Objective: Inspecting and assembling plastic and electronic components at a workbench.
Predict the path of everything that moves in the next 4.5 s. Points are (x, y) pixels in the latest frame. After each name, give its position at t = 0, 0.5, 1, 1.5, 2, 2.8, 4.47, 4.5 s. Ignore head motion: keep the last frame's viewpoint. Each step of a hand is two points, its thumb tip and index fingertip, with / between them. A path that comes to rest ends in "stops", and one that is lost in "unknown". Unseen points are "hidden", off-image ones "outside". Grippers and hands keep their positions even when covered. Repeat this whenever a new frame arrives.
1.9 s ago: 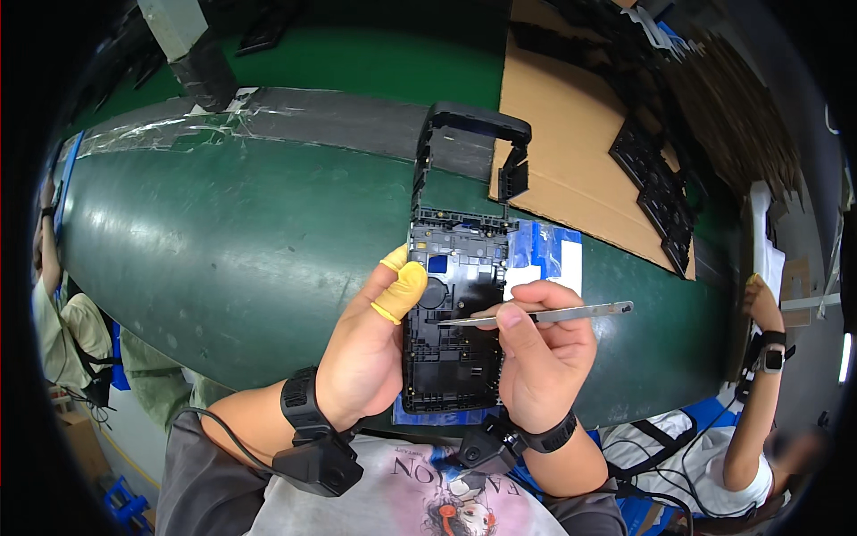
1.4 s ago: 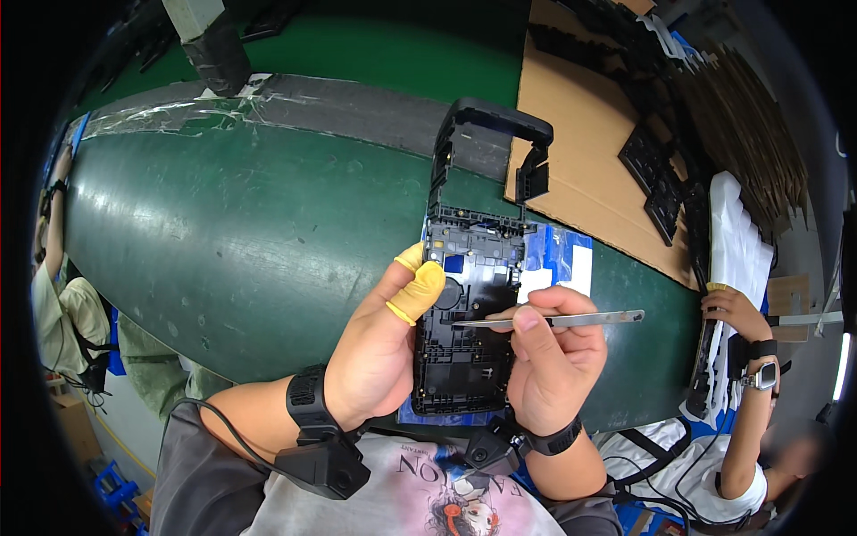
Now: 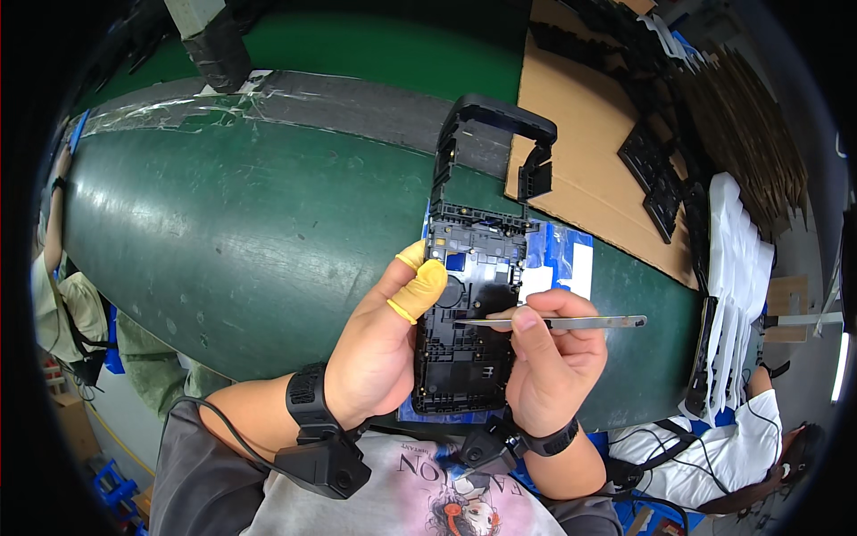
metal tweezers: (552, 323) (666, 377) (643, 431) (631, 404) (586, 332) (578, 321) (588, 336) (597, 335)
black plastic device housing: (477, 268) (510, 202) outside stops
black plastic device housing: (643, 150) (643, 150) (643, 150) (617, 133) (502, 225) (458, 214) (476, 235) (468, 221)
left hand: (432, 253)/(464, 238) (446, 220)/(451, 156) (610, 113)/(600, 101) (584, 120)/(586, 112) (418, 216)/(422, 179) (410, 225)/(419, 195) (460, 337)/(444, 216) (447, 325)/(429, 202)
right hand: (524, 318)/(537, 297) (664, 370)/(669, 359) (639, 421)/(646, 416) (621, 395)/(625, 387) (556, 326)/(563, 314) (554, 314)/(564, 303) (568, 332)/(582, 312) (578, 330)/(593, 311)

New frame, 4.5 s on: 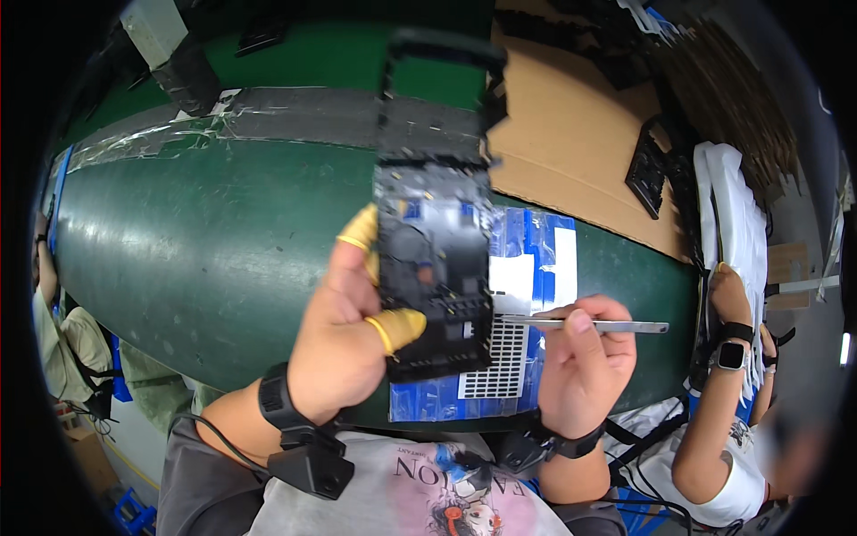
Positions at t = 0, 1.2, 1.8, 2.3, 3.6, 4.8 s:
metal tweezers: (584, 324) (600, 305) (623, 321) (655, 342) (619, 342) (568, 342)
black plastic device housing: (435, 221) (423, 223) (476, 124) (526, 160) (549, 250) (496, 270)
left hand: (426, 328)/(398, 206) (358, 235)/(383, 202) (442, 109)/(458, 109) (485, 125)/(498, 128) (465, 229)/(483, 205) (452, 286)/(467, 254)
right hand: (564, 321)/(578, 300) (595, 300)/(599, 280) (635, 318)/(634, 303) (661, 339)/(662, 326) (621, 340)/(622, 317) (548, 340)/(563, 316)

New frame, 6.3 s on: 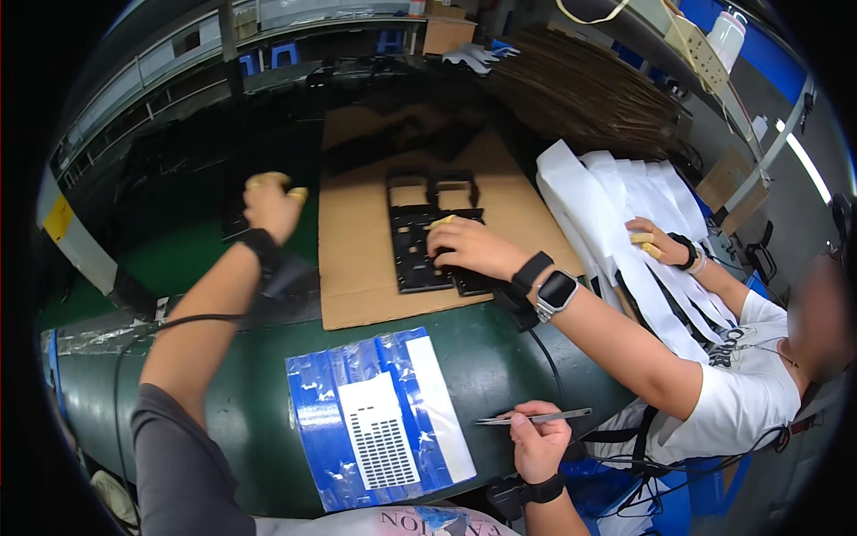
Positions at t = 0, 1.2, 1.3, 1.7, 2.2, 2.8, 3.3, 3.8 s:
metal tweezers: (533, 418) (435, 382) (432, 382) (436, 384) (399, 424) (398, 425) (431, 387) (427, 386)
black plastic device housing: (252, 181) (199, 253) stops
black plastic device housing: (415, 236) (279, 373) (273, 362) (291, 370) (339, 383) (340, 383) (276, 358) (289, 366)
left hand: (301, 195)/(282, 183) (239, 363)/(256, 341) (238, 361)/(247, 337) (284, 381)/(264, 339) (319, 403)/(301, 356) (319, 407)/(300, 356) (270, 405)/(236, 327) (253, 369)/(250, 335)
right hand: (518, 416)/(524, 407) (411, 387)/(415, 374) (412, 385)/(416, 374) (419, 389)/(423, 376) (379, 432)/(384, 414) (377, 432)/(382, 414) (419, 388)/(425, 376) (409, 387)/(411, 378)

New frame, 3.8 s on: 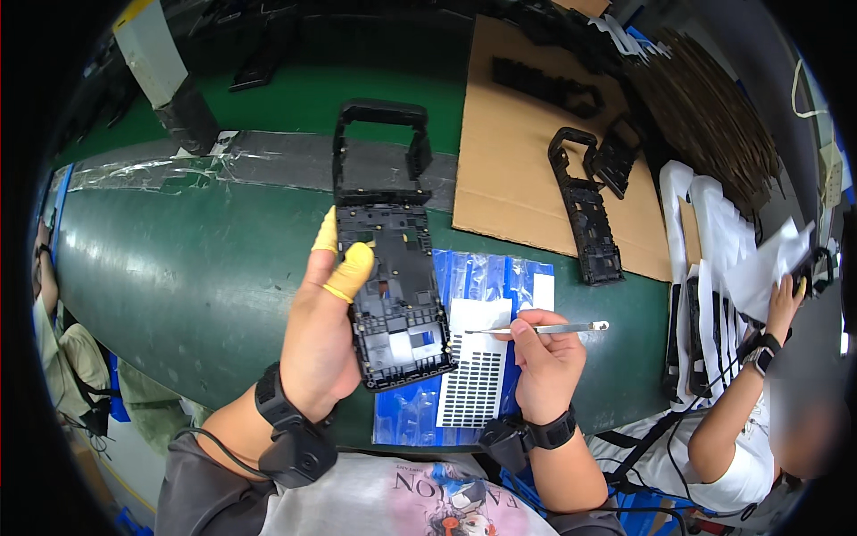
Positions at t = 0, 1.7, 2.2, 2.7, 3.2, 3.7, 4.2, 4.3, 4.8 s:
metal tweezers: (538, 330) (574, 341) (628, 418) (620, 410) (535, 328) (531, 330) (519, 361) stops
black plastic device housing: (388, 257) (448, 295) (370, 50) stops
black plastic device housing: (588, 212) (588, 212) (588, 212) (557, 207) (386, 240) (402, 234) (451, 294) stops
left hand: (370, 249)/(364, 203) (442, 323)/(435, 238) (444, 100)/(429, 81) (551, 180)/(541, 154) (334, 222)/(334, 180) (351, 239)/(344, 188) (412, 282)/(416, 244) stops
right hand: (518, 324)/(523, 316) (568, 338)/(574, 320) (624, 411)/(626, 406) (611, 403)/(615, 391) (507, 327)/(510, 315) (507, 326)/(510, 315) (495, 366)/(504, 338) stops

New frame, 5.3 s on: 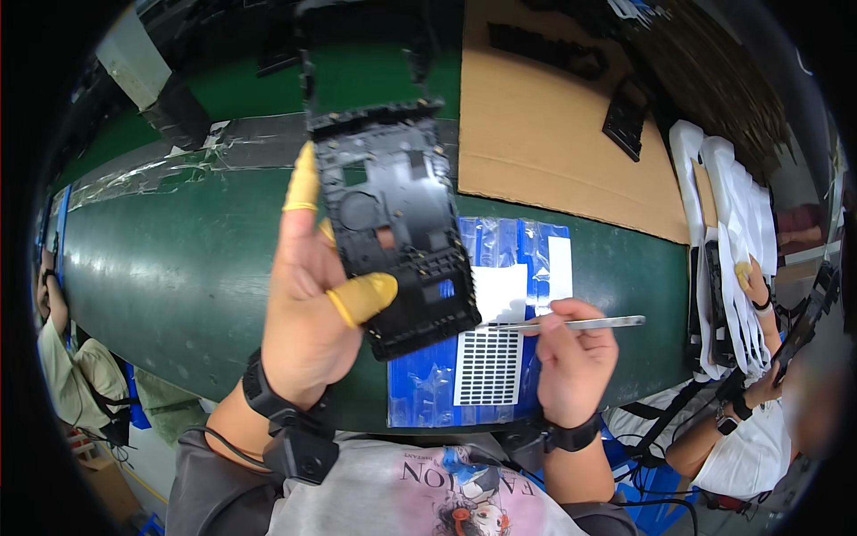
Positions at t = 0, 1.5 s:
metal tweezers: (565, 324) (544, 317)
black plastic device housing: (388, 194) (456, 262)
left hand: (397, 287)/(331, 148) (418, 273)/(424, 216)
right hand: (554, 319)/(562, 303) (525, 314)/(532, 290)

